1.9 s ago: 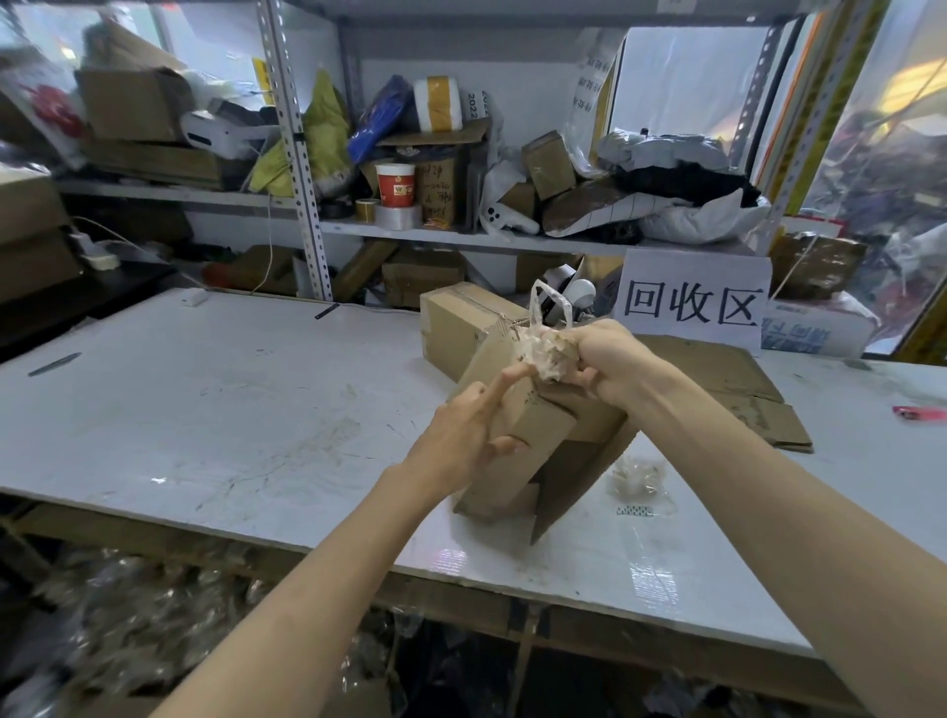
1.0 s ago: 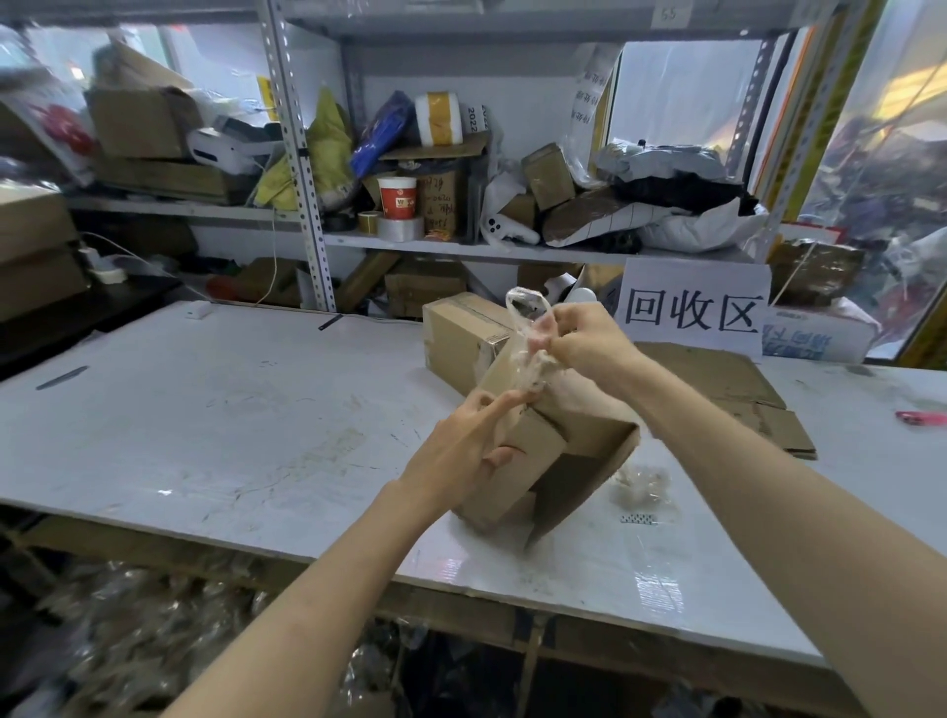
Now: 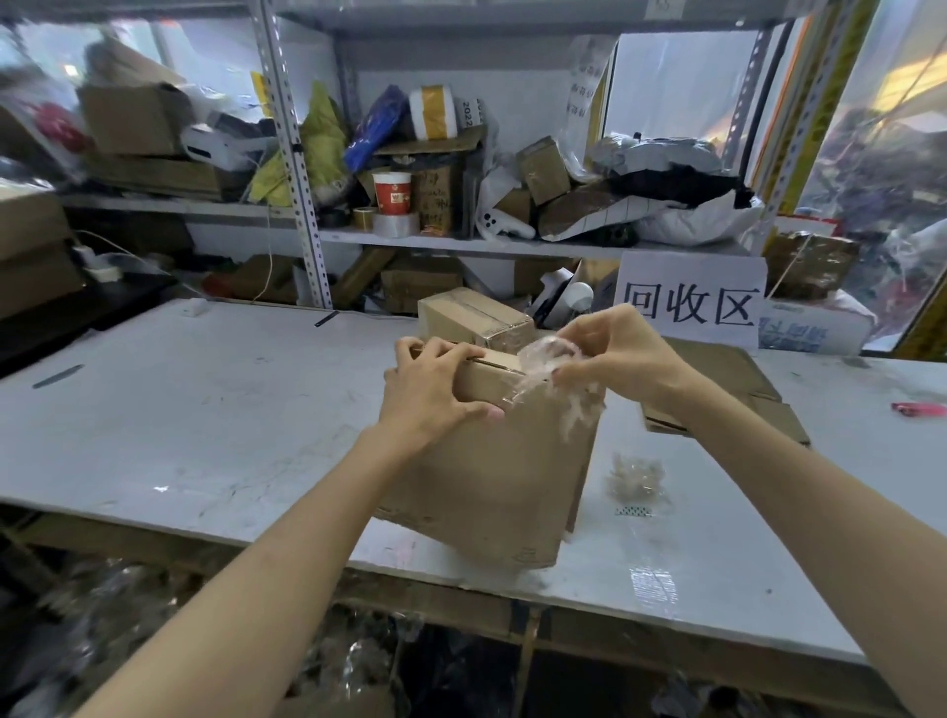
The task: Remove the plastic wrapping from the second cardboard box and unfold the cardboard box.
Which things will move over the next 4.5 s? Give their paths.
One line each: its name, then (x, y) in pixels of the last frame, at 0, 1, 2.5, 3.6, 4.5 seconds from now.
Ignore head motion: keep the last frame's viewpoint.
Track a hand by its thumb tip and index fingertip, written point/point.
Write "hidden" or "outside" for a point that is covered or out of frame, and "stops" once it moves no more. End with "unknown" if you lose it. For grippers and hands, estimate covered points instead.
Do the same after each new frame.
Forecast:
flat brown cardboard box: (496, 459) (497, 451) (499, 420) (517, 443) (462, 424)
crumpled wad of clear plastic tape: (550, 378) (600, 362) (646, 384) (636, 451) (636, 451)
left hand: (505, 406)/(480, 346) (496, 391)/(478, 345) (657, 373)/(643, 376) (509, 336)/(524, 310) (513, 330)/(514, 320)
right hand: (552, 382)/(544, 358) (596, 371)/(590, 350) (673, 376)/(652, 381) (590, 385)/(593, 382) (468, 394)/(536, 336)

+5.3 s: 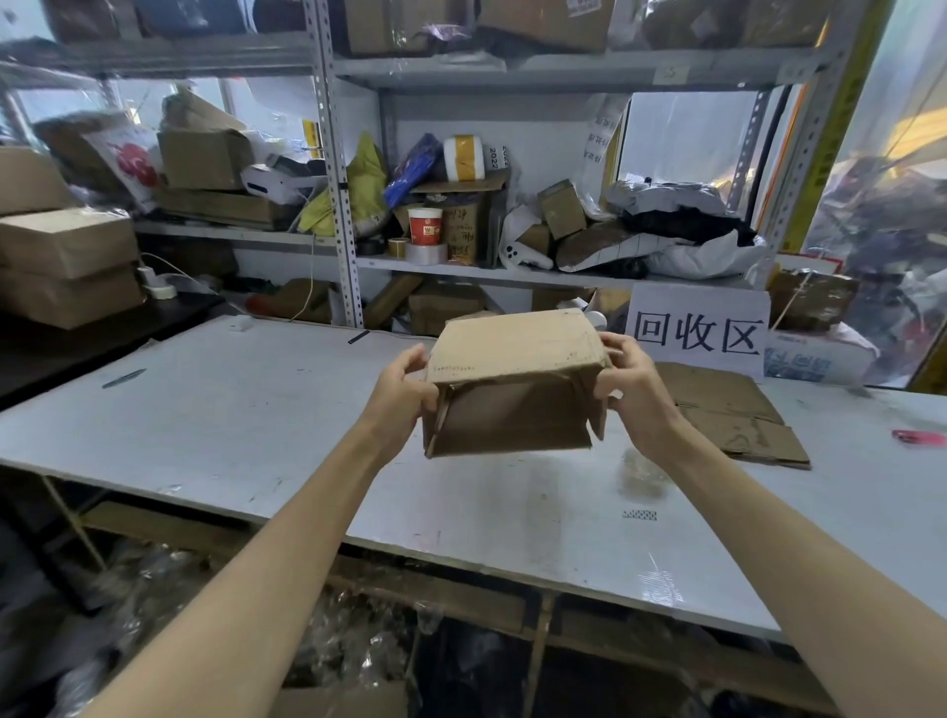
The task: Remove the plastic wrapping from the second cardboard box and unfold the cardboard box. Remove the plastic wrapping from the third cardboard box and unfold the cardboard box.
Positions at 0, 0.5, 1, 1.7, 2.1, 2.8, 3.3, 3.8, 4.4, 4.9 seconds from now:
flat brown cardboard box: (515, 380) (505, 369) (522, 352) (584, 340) (587, 344) (726, 356) (740, 369) (709, 401) (716, 404) (716, 404)
small taped cardboard box: (537, 351) (537, 351) (537, 351) (537, 351) (537, 351) (537, 351) (537, 351) (537, 351) (555, 304) (529, 301)
left hand: (447, 398)/(445, 357) (397, 338)/(419, 357) (451, 379)/(449, 335) (496, 348)/(492, 299) (535, 308)/(488, 271) (665, 347)/(666, 344) (695, 382)/(689, 349) (671, 419)/(653, 403) (512, 337)/(476, 320) (519, 374)/(495, 348)
right hand: (589, 385)/(579, 345) (598, 361)/(594, 365) (571, 348)/(595, 355) (656, 338)/(638, 334) (670, 349)/(653, 364) (797, 402)/(880, 377) (778, 398)/(825, 401) (750, 434)/(756, 423) (547, 333)/(557, 340) (529, 375)/(552, 361)

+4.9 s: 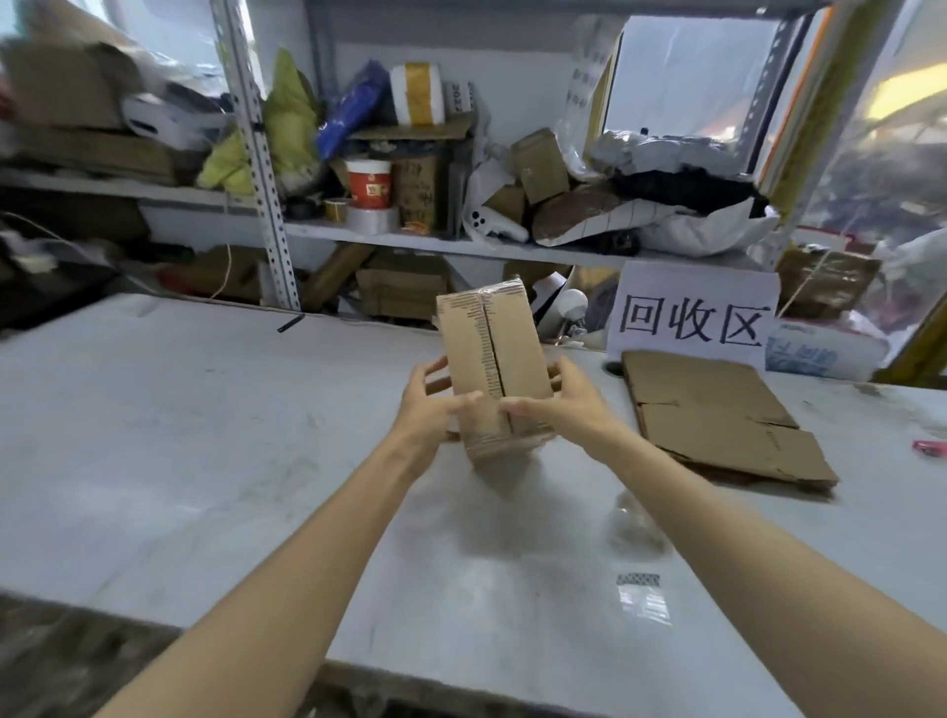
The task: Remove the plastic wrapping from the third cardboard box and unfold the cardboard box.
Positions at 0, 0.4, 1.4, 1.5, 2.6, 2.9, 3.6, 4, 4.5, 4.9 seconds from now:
small taped cardboard box: (494, 367) (522, 461) (493, 488) (496, 495) (485, 476) (476, 468) (434, 479) (432, 479) (449, 480) (455, 479)
clear plastic tape wrapping: (497, 363) (527, 443) (518, 534) (517, 540) (557, 523) (542, 481) (513, 488) (498, 531) (519, 528) (517, 558)
left hand: (485, 397)/(453, 358) (520, 481)/(435, 385) (524, 582)/(450, 370) (523, 596)/(458, 377) (557, 522)/(463, 350) (500, 508)/(423, 342) (482, 497)/(369, 372) (464, 476)/(372, 394) (484, 496)/(402, 398) (491, 512)/(414, 406)
right hand: (499, 400)/(529, 376) (556, 571)/(582, 501) (527, 549)/(534, 539) (522, 553)/(546, 551) (589, 546)/(583, 560) (619, 494)/(632, 472) (517, 483)/(533, 471) (505, 472)/(541, 461) (544, 495)/(542, 497) (519, 464)/(526, 471)

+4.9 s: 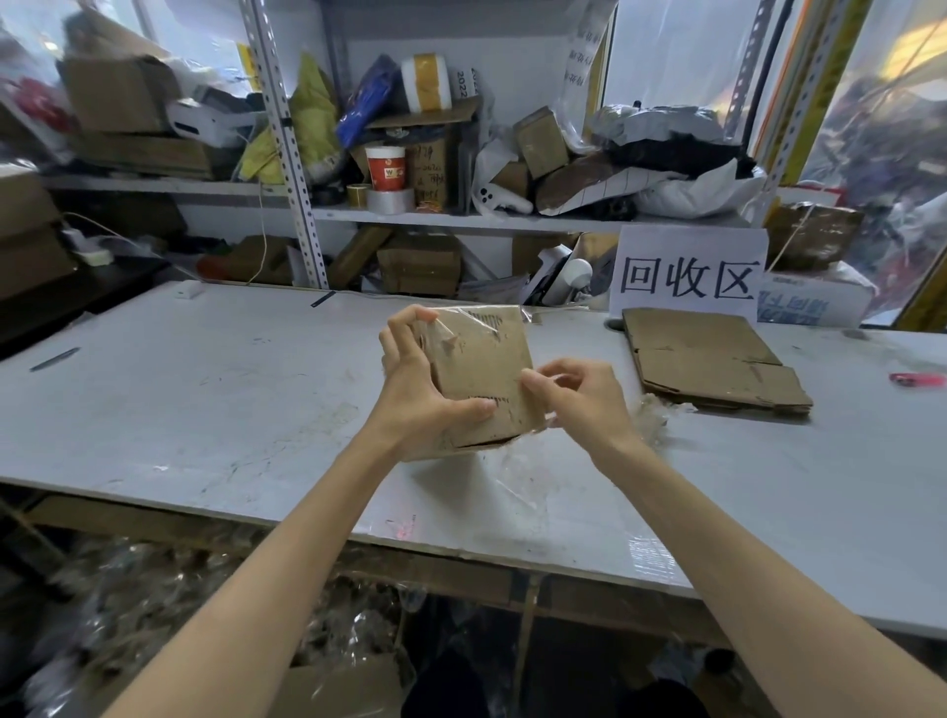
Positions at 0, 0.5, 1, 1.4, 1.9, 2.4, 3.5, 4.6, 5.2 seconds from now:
small taped cardboard box: (473, 380) (465, 385) (481, 409) (461, 413) (464, 418) (469, 414) (516, 396) (433, 385) (445, 377)
clear plastic tape wrapping: (525, 452) (517, 438) (541, 411) (522, 380) (538, 368) (566, 352) (565, 403) (521, 341) (488, 431)
left hand: (502, 396)/(441, 321) (485, 388)/(424, 315) (485, 430)/(430, 307) (481, 378)/(399, 302) (475, 372)/(395, 309) (470, 359)/(392, 303) (424, 320)/(404, 325) (478, 336)/(389, 297) (491, 358)/(395, 293)
right hand: (523, 369)/(530, 378) (544, 379)/(533, 384) (559, 355)/(550, 378) (508, 389)/(509, 364) (540, 358)/(532, 348) (576, 368)/(563, 340) (561, 373)/(582, 369) (595, 348)/(633, 318) (499, 458)/(502, 471)

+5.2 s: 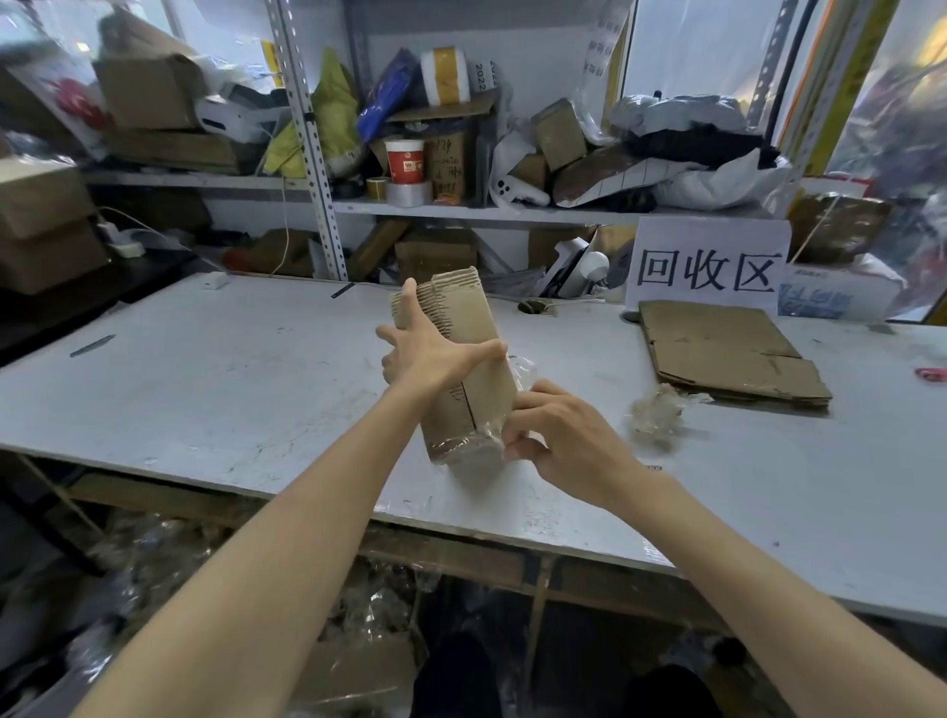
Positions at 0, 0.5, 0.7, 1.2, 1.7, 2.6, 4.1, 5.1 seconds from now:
small taped cardboard box: (462, 363) (469, 358) (476, 363) (459, 363) (421, 380) (457, 437) (475, 395) (484, 393)
clear plastic tape wrapping: (503, 415) (483, 444) (481, 450) (482, 440) (489, 412) (520, 414) (528, 401) (552, 429)
left hand: (507, 345)/(414, 281) (506, 366)/(426, 283) (517, 365)/(442, 284) (498, 344)/(412, 290) (500, 357)/(435, 262) (512, 439)/(505, 367) (471, 375)/(466, 363) (487, 367)/(471, 343)
right hand: (514, 440)/(516, 453) (486, 449)/(495, 444) (518, 443)/(513, 439) (486, 447)/(489, 403) (488, 411)/(509, 399) (522, 409)/(539, 386) (551, 392)/(572, 369) (554, 408)/(559, 408)

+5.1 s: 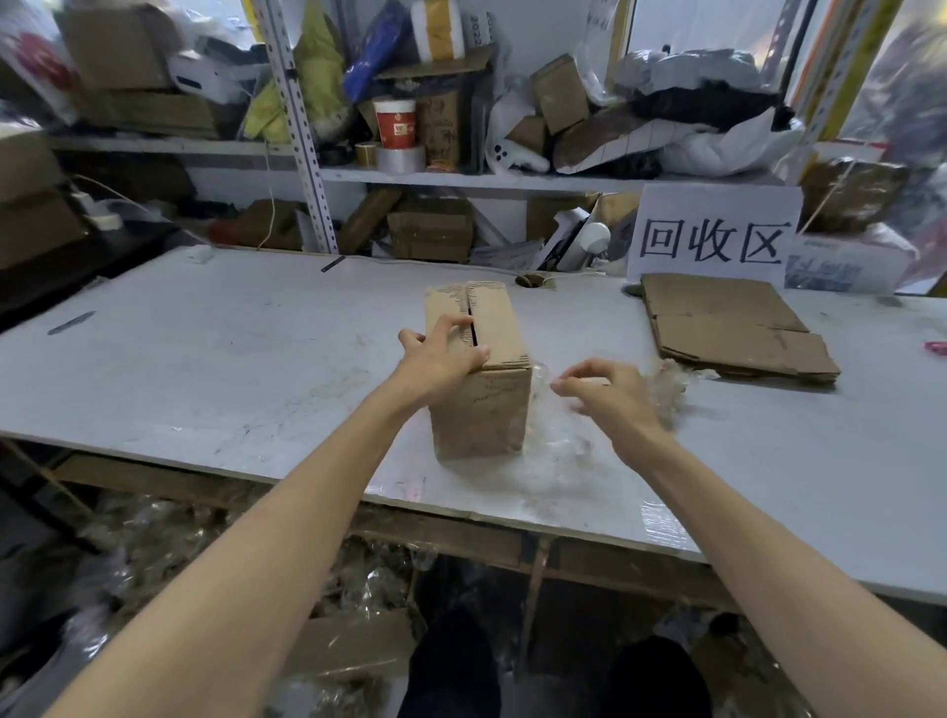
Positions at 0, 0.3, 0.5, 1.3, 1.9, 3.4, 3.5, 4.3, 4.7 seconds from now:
small taped cardboard box: (479, 370) (466, 378) (462, 330) (448, 362) (438, 377) (455, 355) (455, 356) (472, 350) (472, 350)
clear plastic tape wrapping: (550, 407) (518, 387) (552, 376) (557, 332) (556, 322) (527, 353) (526, 354) (549, 368) (552, 368)
left hand: (483, 343)/(466, 318) (511, 351)/(419, 294) (456, 317)/(398, 309) (434, 370)/(408, 295) (412, 386)/(396, 293) (520, 357)/(447, 280) (502, 359)/(441, 262) (519, 369)/(452, 246) (493, 370)/(456, 253)
right hand: (553, 385)/(558, 386) (515, 397)/(525, 382) (565, 372)/(575, 357) (572, 286)/(549, 285) (559, 327)/(550, 313) (543, 331)/(542, 342) (549, 348)/(544, 351) (566, 332)/(553, 329) (544, 318)/(559, 328)

